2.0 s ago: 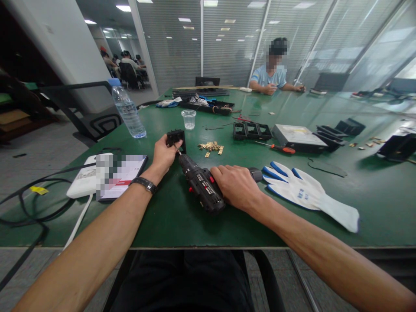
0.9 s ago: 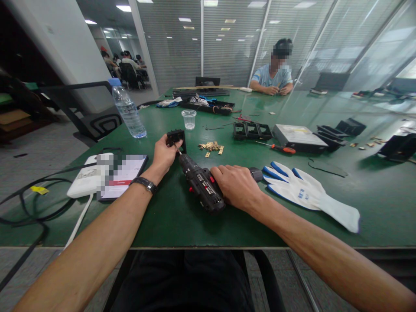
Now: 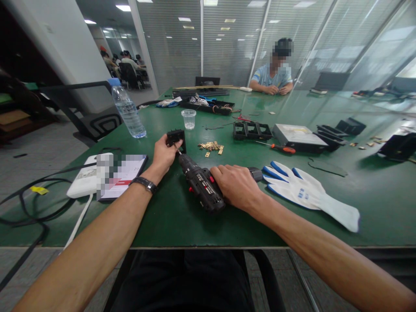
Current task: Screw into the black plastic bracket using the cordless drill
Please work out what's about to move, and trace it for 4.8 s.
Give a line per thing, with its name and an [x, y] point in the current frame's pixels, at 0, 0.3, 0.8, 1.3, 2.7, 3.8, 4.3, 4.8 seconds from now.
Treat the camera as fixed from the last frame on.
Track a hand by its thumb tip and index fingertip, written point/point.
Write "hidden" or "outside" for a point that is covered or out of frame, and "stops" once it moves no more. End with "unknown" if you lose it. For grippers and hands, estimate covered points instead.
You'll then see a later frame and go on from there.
right hand: [219, 181]/[216, 178] [219, 180]/[216, 178] [219, 180]/[216, 179] [219, 180]/[216, 179] [219, 182]/[215, 178] [226, 193]/[214, 184] [223, 193]/[216, 181] [218, 194]/[212, 180]

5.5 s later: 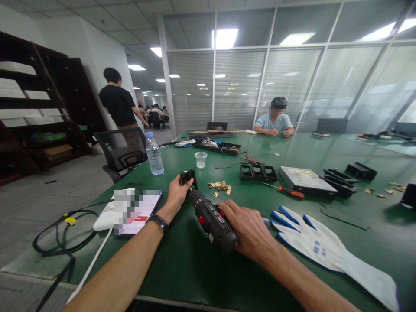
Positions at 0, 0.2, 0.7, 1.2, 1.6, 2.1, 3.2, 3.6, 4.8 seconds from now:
black and red cordless drill: [214, 222] [213, 223] [210, 226] [212, 228] [211, 231] [209, 231] stops
right hand: [227, 232]/[217, 208] [224, 237]/[214, 201] [223, 237]/[208, 206] [221, 234]/[209, 211] [225, 234]/[210, 213] [222, 234]/[208, 216] [218, 241]/[210, 214] stops

